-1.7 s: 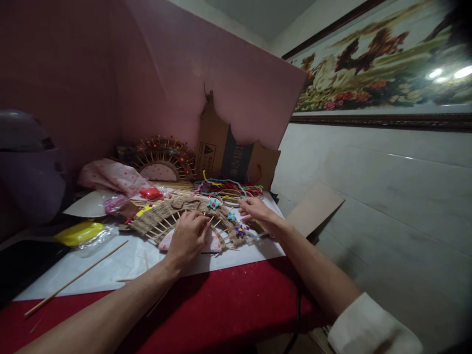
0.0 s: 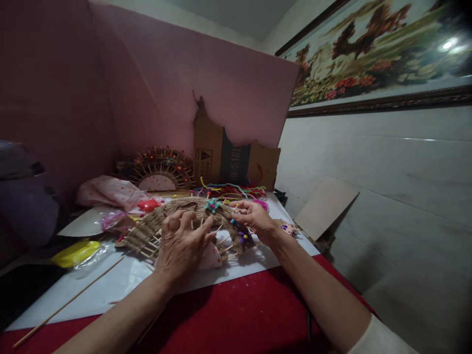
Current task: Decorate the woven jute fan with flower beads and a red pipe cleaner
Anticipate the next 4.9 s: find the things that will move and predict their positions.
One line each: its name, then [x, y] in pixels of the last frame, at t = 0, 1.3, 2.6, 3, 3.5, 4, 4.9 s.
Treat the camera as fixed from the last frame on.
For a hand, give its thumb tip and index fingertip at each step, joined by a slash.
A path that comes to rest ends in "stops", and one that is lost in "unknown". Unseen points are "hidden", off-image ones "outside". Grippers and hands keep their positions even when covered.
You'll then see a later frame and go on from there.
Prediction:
left hand: [208, 232]/[212, 218] [212, 248]/[213, 255] [220, 248]/[216, 256] [233, 274]/[225, 285] [236, 278]/[228, 287] [239, 282]/[229, 289] [232, 292]/[234, 296]
right hand: [229, 217]/[230, 207] [229, 221]/[223, 224] [265, 193]/[256, 219] [240, 209]/[233, 223] [228, 222]/[221, 231] [232, 222]/[223, 227] [229, 225]/[222, 231]

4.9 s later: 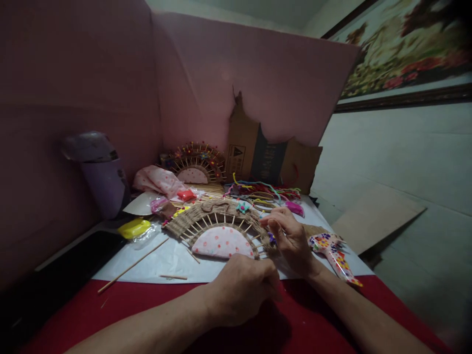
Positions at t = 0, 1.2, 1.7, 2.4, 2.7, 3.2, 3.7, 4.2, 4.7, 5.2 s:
woven jute fan: [220, 222] [222, 222] [231, 218] [241, 220] stops
left hand: [272, 290]/[275, 294] [185, 203]/[186, 204] [196, 198]/[193, 200] [204, 203]/[202, 201] [204, 203]/[202, 202] [210, 204]/[213, 202] [220, 204]/[223, 207] [220, 202]/[223, 205] [218, 203]/[222, 206] [221, 199]/[221, 203]
right hand: [270, 221]/[262, 227] [260, 226]/[265, 214] [272, 217]/[273, 205] [280, 206]/[280, 213] [286, 202]/[287, 217] [280, 204]/[281, 209] [263, 223]/[257, 224] [252, 237]/[248, 237] [252, 237]/[249, 242] [250, 251]/[250, 252]

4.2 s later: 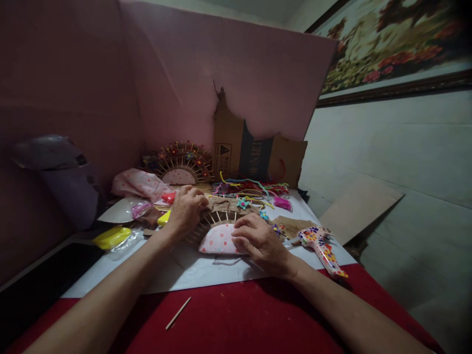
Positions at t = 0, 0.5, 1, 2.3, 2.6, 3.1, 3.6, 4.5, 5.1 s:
red clay packet: [169, 198] [169, 198] [169, 198] [169, 198] [169, 198] [169, 198] [174, 195] [168, 192] [212, 230]
left hand: [205, 203]/[208, 206] [203, 205]/[208, 208] [204, 201]/[205, 205] [221, 224]/[222, 234] [226, 226]/[222, 240] [193, 195]/[192, 206] [178, 197]/[175, 193] [172, 194]/[170, 191] [216, 228]/[217, 210]
right hand: [236, 239]/[233, 239] [235, 238]/[235, 243] [233, 253]/[235, 254] [227, 263]/[236, 265] [228, 266]/[237, 268] [228, 269]/[236, 272] [227, 266]/[238, 266] [226, 266]/[240, 264] [234, 233]/[230, 233]

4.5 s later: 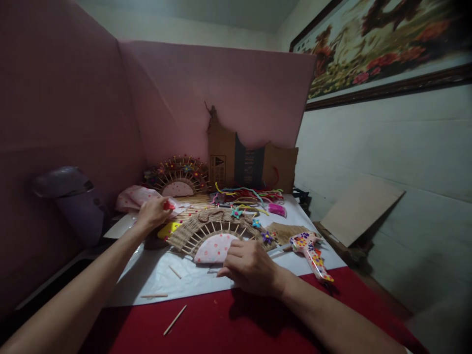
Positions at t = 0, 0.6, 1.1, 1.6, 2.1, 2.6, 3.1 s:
red clay packet: [167, 206] [204, 243] [214, 255] [215, 258] [215, 260] [215, 258] [191, 219]
left hand: [171, 208]/[170, 204] [208, 240]/[208, 225] [215, 254]/[223, 238] [216, 258]/[227, 242] [218, 259]/[227, 243] [220, 257]/[226, 245] [199, 225]/[192, 214]
right hand: [217, 275]/[231, 273] [221, 246]/[219, 245] [222, 260]/[223, 258] [226, 258]/[226, 261] [229, 256]/[226, 260] [226, 257]/[226, 261] [226, 261]/[222, 262]

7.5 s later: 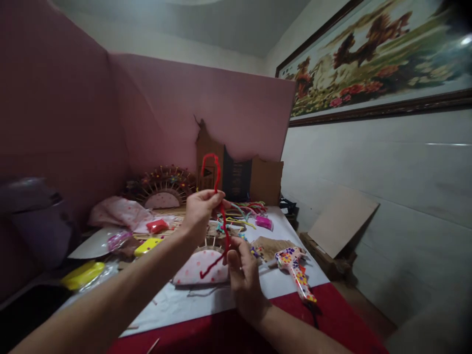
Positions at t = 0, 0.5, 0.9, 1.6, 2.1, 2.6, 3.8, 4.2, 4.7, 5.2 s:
long red pipe cleaner: [218, 169] [166, 220] [77, 216] [166, 210] [179, 213] [212, 238] [211, 259] [231, 259] [238, 255] [239, 299]
short red pipe cleaner: [226, 248] [212, 279] [212, 290] [218, 277] [252, 198] hidden hidden hidden hidden hidden
left hand: [228, 193]/[225, 198] [188, 234]/[189, 235] [132, 217]/[124, 222] [178, 240]/[182, 242] [188, 252]/[191, 259] [201, 270]/[202, 279] [204, 272]/[204, 284] [211, 289]/[208, 306] [213, 296]/[213, 312] [202, 272]/[201, 288]
right hand: [229, 250]/[223, 246] [207, 265]/[205, 285] [205, 280]/[203, 296] [221, 248]/[218, 254] [247, 190]/[249, 194] [206, 221]/[209, 227] [234, 206]/[231, 214] [271, 198]/[262, 209] [276, 198]/[266, 206] [235, 223]/[229, 223]

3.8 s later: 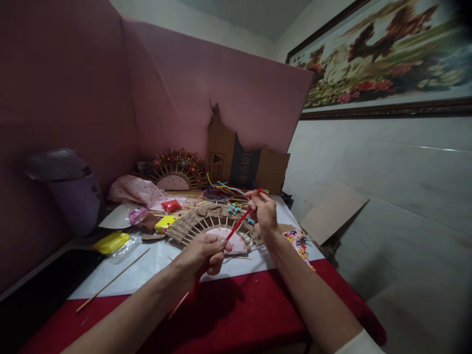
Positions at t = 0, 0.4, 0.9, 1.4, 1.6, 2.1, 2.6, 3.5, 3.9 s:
long red pipe cleaner: [232, 232] [247, 234] [253, 232] [255, 265] [240, 286] [235, 295] [223, 275] [276, 199] [271, 183]
left hand: [231, 240]/[229, 251] [237, 254]/[233, 267] [240, 258]/[239, 271] [230, 240]/[225, 254] [221, 229]/[220, 230] [220, 230]/[208, 243] [224, 232]/[222, 241] [229, 242]/[227, 247] [226, 235]/[224, 246]
right hand: [254, 188]/[248, 196] [284, 184]/[275, 194] [289, 185]/[277, 191] [253, 203]/[246, 203] [228, 235]/[219, 242] [214, 248]/[213, 264] [233, 216]/[228, 222] [235, 219]/[232, 225] [221, 234]/[224, 232]

